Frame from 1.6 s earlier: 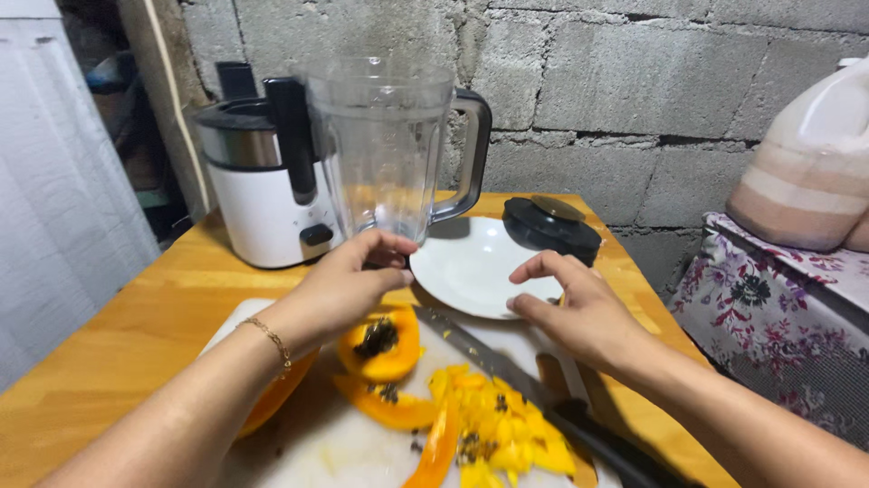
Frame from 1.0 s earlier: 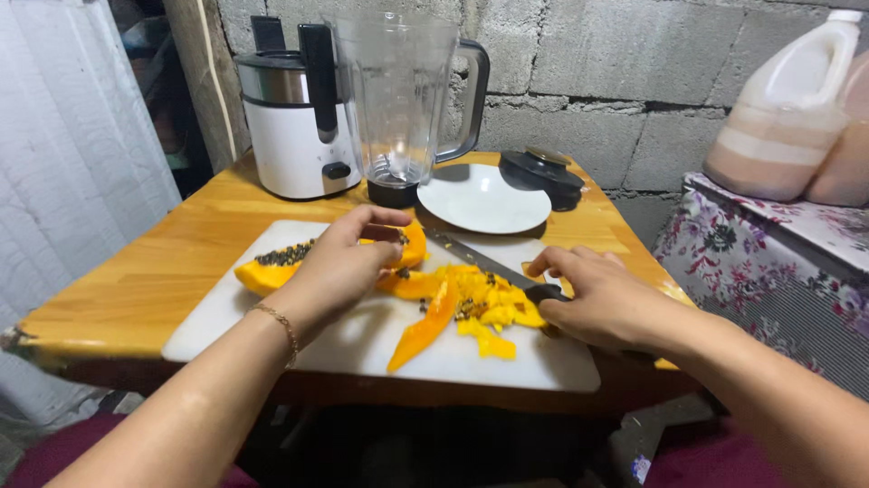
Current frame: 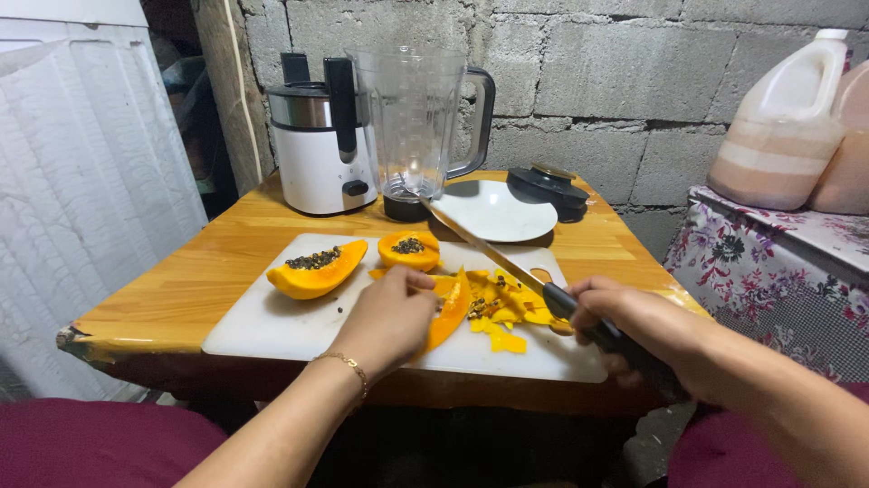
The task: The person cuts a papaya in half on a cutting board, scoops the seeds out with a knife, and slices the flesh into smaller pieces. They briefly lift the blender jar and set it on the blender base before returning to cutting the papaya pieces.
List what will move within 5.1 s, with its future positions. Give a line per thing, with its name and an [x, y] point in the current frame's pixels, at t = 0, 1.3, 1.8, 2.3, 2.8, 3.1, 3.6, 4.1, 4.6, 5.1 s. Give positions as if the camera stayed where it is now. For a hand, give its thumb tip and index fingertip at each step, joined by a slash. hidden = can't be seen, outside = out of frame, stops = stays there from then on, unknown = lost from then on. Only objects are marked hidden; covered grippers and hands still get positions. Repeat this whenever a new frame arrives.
black-handled kitchen knife: [538, 286] [452, 228] [501, 217] [525, 255] [532, 269] [556, 307] [590, 372] [612, 354] stops
thin papaya slice with seeds: [437, 282] [442, 319] [443, 325] [444, 328] [462, 313] [468, 303] stops
left hand: [433, 299]/[423, 288] [400, 320]/[395, 301] [417, 351]/[401, 350] [412, 363]/[393, 361] [438, 344]/[411, 340] [450, 338]/[429, 337] [480, 351]/[449, 324] [466, 352]/[446, 341] [451, 351]/[444, 333] [464, 342]/[455, 325]
right hand: [579, 323]/[568, 319] [483, 304]/[482, 254] [511, 283]/[523, 256] [534, 315]/[541, 296] [535, 322]/[544, 304] [557, 331]/[556, 336] [627, 384]/[618, 394] [650, 373]/[644, 387] [640, 371]/[633, 388] [635, 376]/[626, 384]

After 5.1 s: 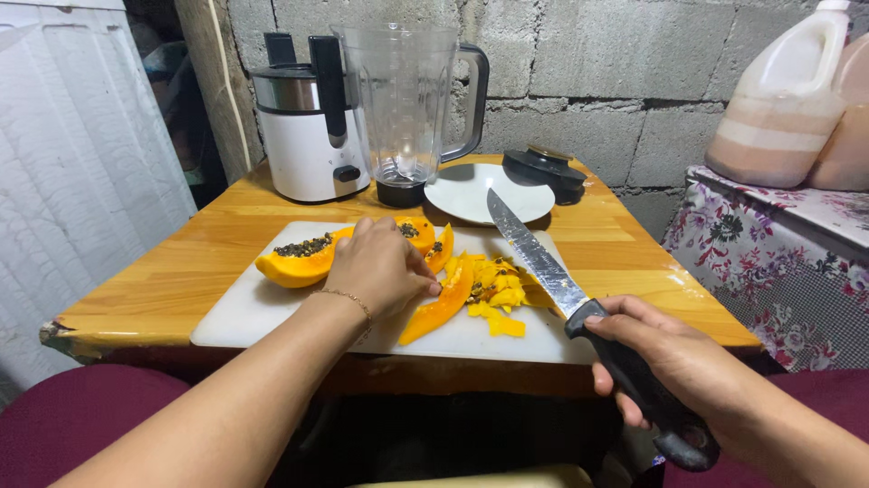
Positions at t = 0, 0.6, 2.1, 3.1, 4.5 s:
black-handled kitchen knife: [568, 298] [563, 293] [555, 300] [555, 301] [545, 301]
long peeled papaya slice: [444, 306] [444, 306] [444, 306] [444, 306] [451, 281]
left hand: [434, 296]/[426, 280] [419, 280]/[409, 266] [405, 291]/[399, 297] [415, 296]/[403, 296] [441, 303]/[440, 224]
right hand: [593, 315]/[586, 325] [582, 311]/[579, 317] [571, 323]/[569, 326] [571, 327]/[569, 326] [560, 328]/[562, 321]

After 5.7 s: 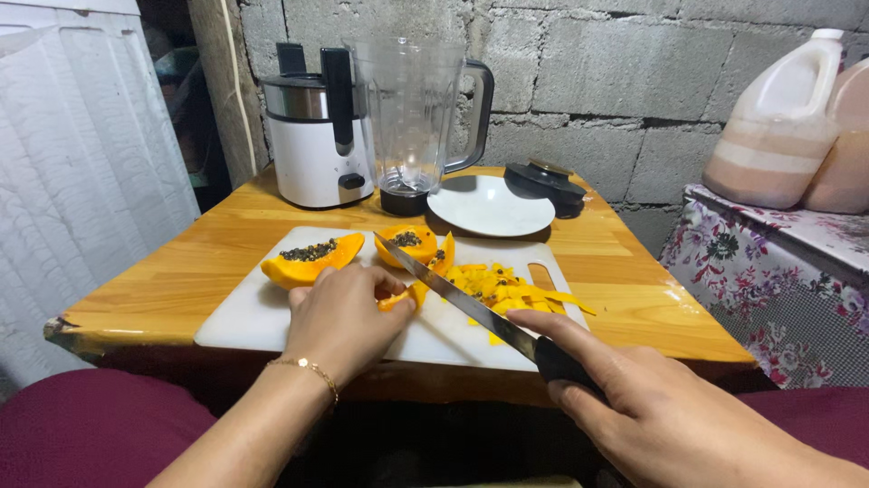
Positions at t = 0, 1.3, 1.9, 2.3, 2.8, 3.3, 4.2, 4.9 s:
black-handled kitchen knife: [523, 343] [573, 313] [573, 323] [583, 318] [601, 315] [587, 301] [565, 338] [560, 346]
long peeled papaya slice: [398, 300] [344, 320] [344, 320] [344, 320] [344, 320] [344, 320] [401, 300] [399, 302]
left hand: [412, 307]/[397, 293] [465, 312]/[475, 272] [480, 317]/[470, 287] [490, 300]/[467, 261] [487, 299]/[467, 251] [471, 291]/[444, 242] [406, 302]/[398, 293] [413, 318]/[394, 281]
right hand: [545, 390]/[509, 312] [586, 334]/[593, 298] [591, 357]/[590, 306] [602, 355]/[620, 283] [613, 334]/[629, 279] [608, 344]/[605, 292] [595, 379]/[557, 317] [590, 386]/[540, 316]

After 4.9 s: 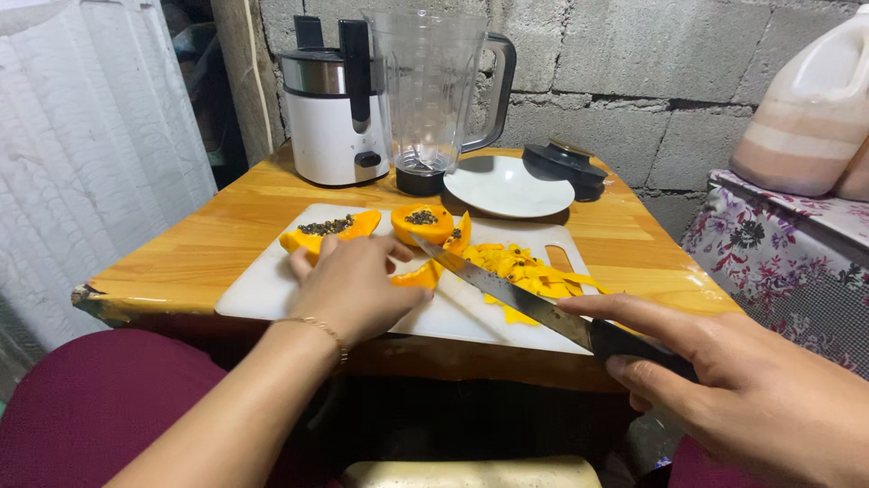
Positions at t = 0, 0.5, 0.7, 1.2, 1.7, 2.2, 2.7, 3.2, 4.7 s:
black-handled kitchen knife: [574, 328] [578, 321] [581, 327] [588, 348] [568, 353] [566, 322] [579, 334] [579, 333] [632, 303]
long peeled papaya slice: [411, 279] [395, 288] [395, 289] [397, 288] [401, 287] [412, 304] [413, 302] [422, 319] [425, 315]
left hand: [425, 298]/[406, 261] [382, 319]/[360, 275] [376, 320]/[355, 277] [366, 313]/[354, 284] [394, 312]/[384, 281] [375, 313]/[422, 273] [403, 333]/[411, 301] [435, 324]/[425, 306] [517, 255]/[504, 252]
right hand: [604, 369]/[554, 298] [606, 360]/[590, 309] [607, 353]/[592, 308] [615, 370]/[599, 325] [607, 380]/[575, 333] [594, 347]/[574, 310] [623, 369]/[594, 321] [619, 369]/[591, 316] [661, 333]/[646, 298]

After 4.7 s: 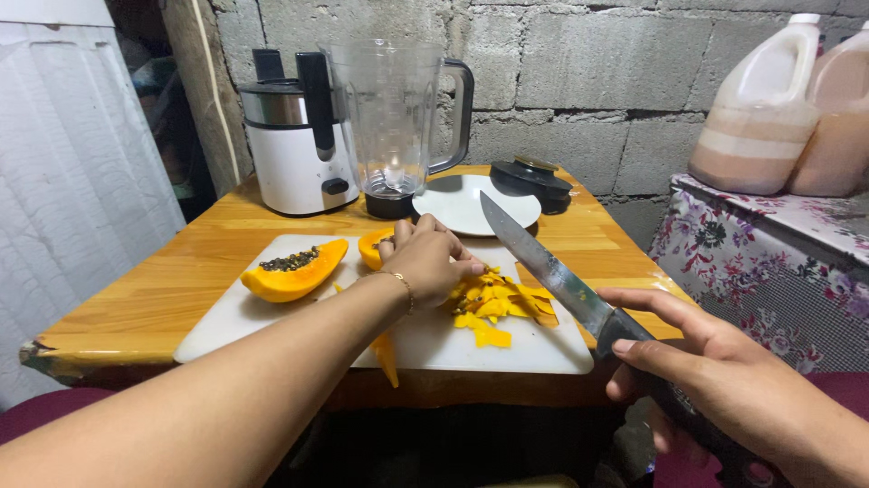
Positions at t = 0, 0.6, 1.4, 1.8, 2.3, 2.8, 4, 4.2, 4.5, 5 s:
black-handled kitchen knife: [593, 314] [584, 316] [583, 345] [580, 329] [605, 316] [574, 327] [526, 345] [526, 355] [541, 359] [537, 375]
long peeled papaya slice: [386, 354] [386, 354] [386, 354] [386, 354] [386, 354] [371, 333] [388, 325] [398, 323] [403, 313] [386, 319]
left hand: [482, 274]/[470, 271] [418, 283]/[452, 279] [377, 392]/[418, 323] [430, 307]/[446, 268] [490, 310]/[512, 254] [350, 354]/[412, 280] [384, 335]/[366, 319] [415, 332]/[400, 309] [413, 318]/[396, 311] [398, 324]/[382, 311]
right hand: [621, 342]/[607, 308] [609, 350]/[600, 316] [605, 377]/[593, 333] [614, 362]/[602, 322] [632, 354]/[624, 318] [602, 365]/[594, 335] [558, 401]/[538, 327] [565, 419]/[530, 335] [571, 417]/[544, 338] [587, 439]/[535, 349]

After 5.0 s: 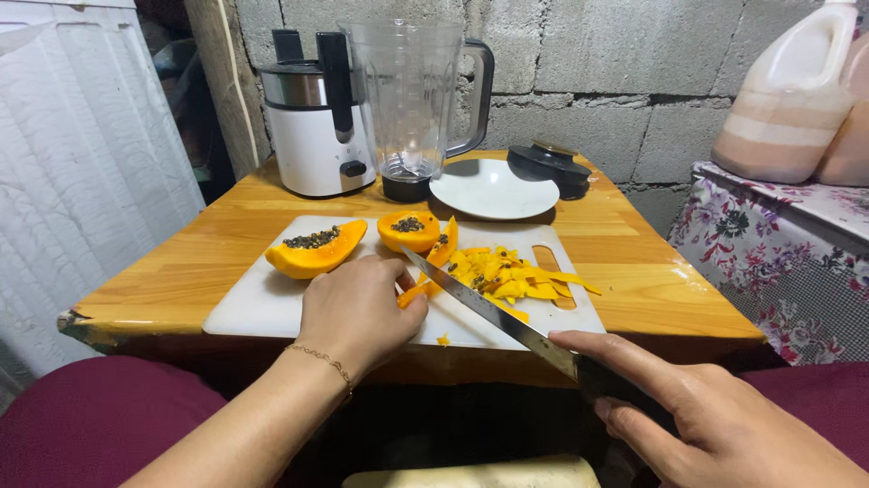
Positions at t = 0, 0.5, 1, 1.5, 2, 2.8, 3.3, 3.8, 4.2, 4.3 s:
black-handled kitchen knife: [557, 357] [548, 357] [547, 357] [543, 353] [539, 342] [540, 343] [544, 350] [535, 359] stops
long peeled papaya slice: [410, 294] [412, 294] [412, 295] [412, 295] [411, 294] [406, 291] [392, 304] stops
left hand: [419, 302]/[402, 290] [419, 301]/[406, 289] [422, 298]/[409, 289] [423, 297]/[404, 291] [422, 298]/[405, 291] [422, 294]/[400, 279] [403, 312]/[389, 298] [409, 306]/[389, 300] stops
right hand: [606, 420]/[555, 331] [601, 419]/[548, 332] [600, 418]/[546, 335] [583, 403]/[527, 327] [602, 391]/[551, 334] [587, 404]/[548, 330] [585, 407]/[538, 324] [582, 421]/[536, 331] [578, 423]/[529, 335] [579, 425]/[528, 335]

